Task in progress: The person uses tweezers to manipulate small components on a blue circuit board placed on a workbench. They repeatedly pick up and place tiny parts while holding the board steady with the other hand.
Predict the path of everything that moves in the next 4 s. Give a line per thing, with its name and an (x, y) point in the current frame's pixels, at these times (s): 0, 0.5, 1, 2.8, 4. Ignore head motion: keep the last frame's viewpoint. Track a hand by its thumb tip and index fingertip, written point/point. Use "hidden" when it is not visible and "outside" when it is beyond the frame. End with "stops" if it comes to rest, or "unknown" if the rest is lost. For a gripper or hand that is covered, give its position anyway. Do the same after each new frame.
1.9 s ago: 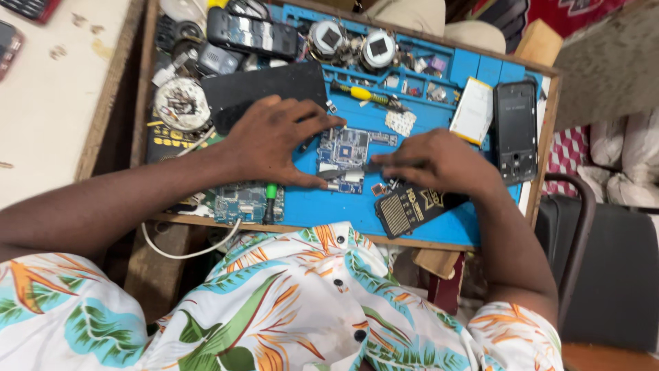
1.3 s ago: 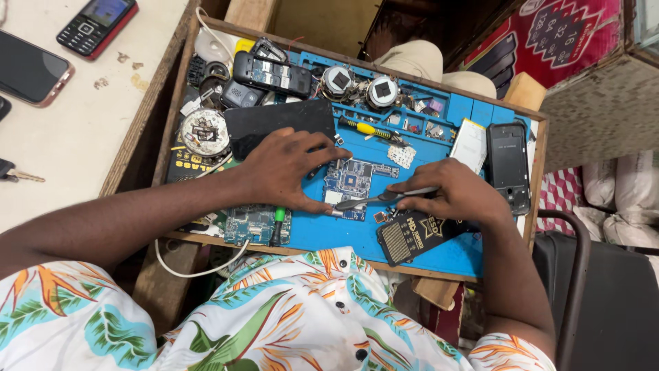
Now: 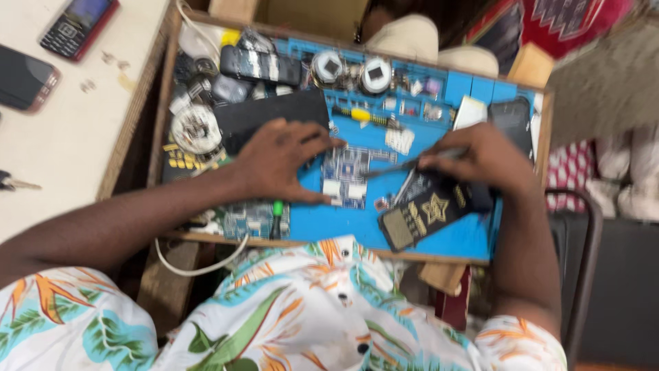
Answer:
grey and white toothbrush: (414, 164) (399, 160) (411, 161) (381, 161) (381, 167)
left hand: (325, 210)/(340, 145) (329, 206)/(342, 147) (328, 205)/(341, 147) (48, 177)/(6, 152) unknown
right hand: (426, 166)/(423, 159) (412, 165)/(415, 154) (416, 168)/(418, 158) (394, 172)/(394, 145) (395, 187)/(391, 154)

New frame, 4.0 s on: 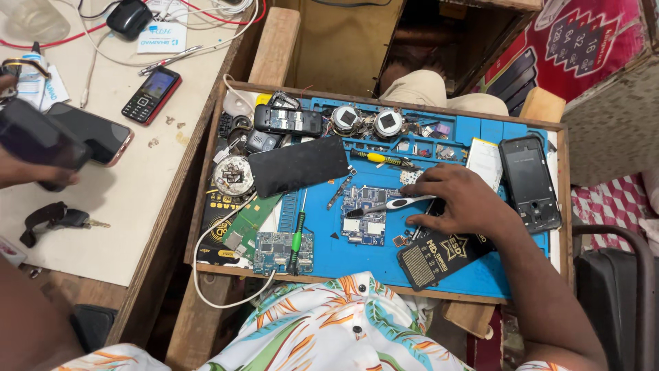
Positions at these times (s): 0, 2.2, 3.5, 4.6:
dark smartphone with call screen: hidden (73, 193) (130, 212) (132, 209)

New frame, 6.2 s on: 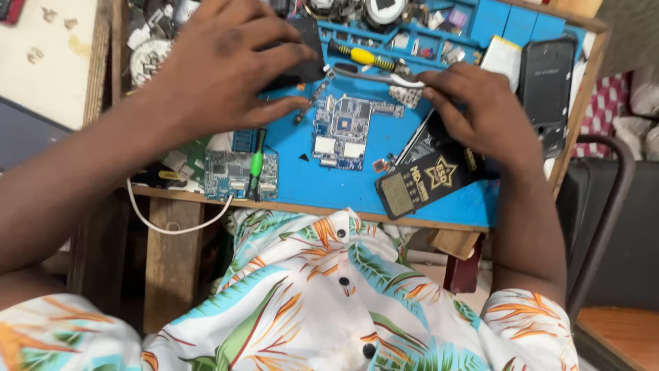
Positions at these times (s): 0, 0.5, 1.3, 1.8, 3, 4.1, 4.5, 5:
grey and white toothbrush: (395, 80) (389, 113) (379, 124) (385, 134) (397, 114) (405, 115) (401, 119) (414, 118)
left hand: (306, 115)/(310, 60) (323, 155)/(320, 93) (319, 159)/(324, 93) (318, 164)/(326, 93) (324, 163)/(325, 90) (324, 169)/(324, 95) stops
right hand: (427, 99)/(421, 85) (421, 114)/(400, 102) (415, 125)/(390, 115) (415, 132)/(393, 122) (432, 111)/(425, 105) (423, 117)/(420, 110) (427, 117)/(428, 112) (435, 117)/(432, 110)

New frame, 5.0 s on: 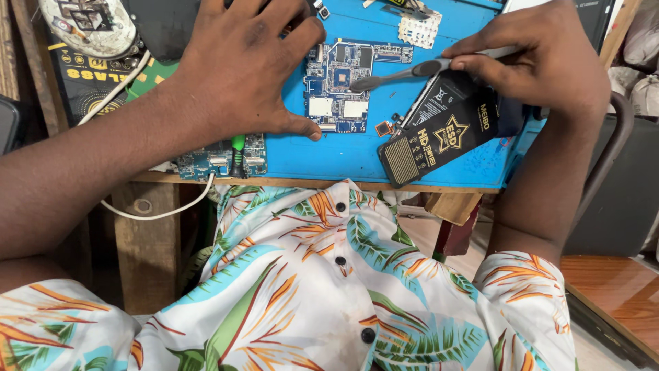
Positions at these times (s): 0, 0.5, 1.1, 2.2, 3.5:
grey and white toothbrush: (429, 68) (506, 10) (507, 38) (479, 57) (409, 62)
right hand: (459, 68)/(455, 58) (501, 27)/(508, 29) (429, 62)/(433, 48) (400, 84)/(405, 73) (442, 68)/(440, 53)

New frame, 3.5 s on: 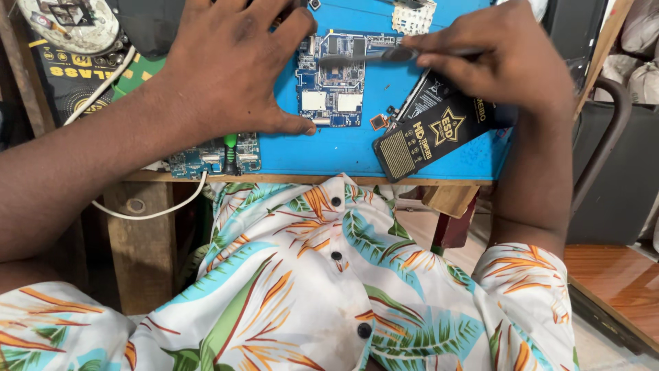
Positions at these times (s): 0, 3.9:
grey and white toothbrush: (399, 55) (401, 76)
right hand: (433, 60)/(431, 45) (432, 82)/(423, 65)

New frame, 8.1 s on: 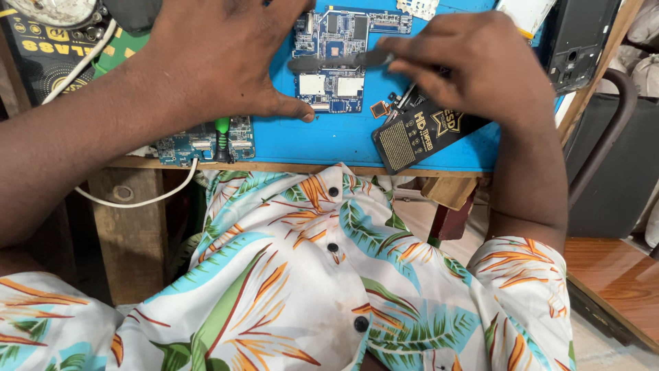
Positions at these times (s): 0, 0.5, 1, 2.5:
grey and white toothbrush: (373, 59) (371, 60) (402, 39) (468, 28)
right hand: (401, 69)/(395, 48) (407, 67)/(400, 44) (414, 61)/(413, 42) (487, 43)/(490, 18)

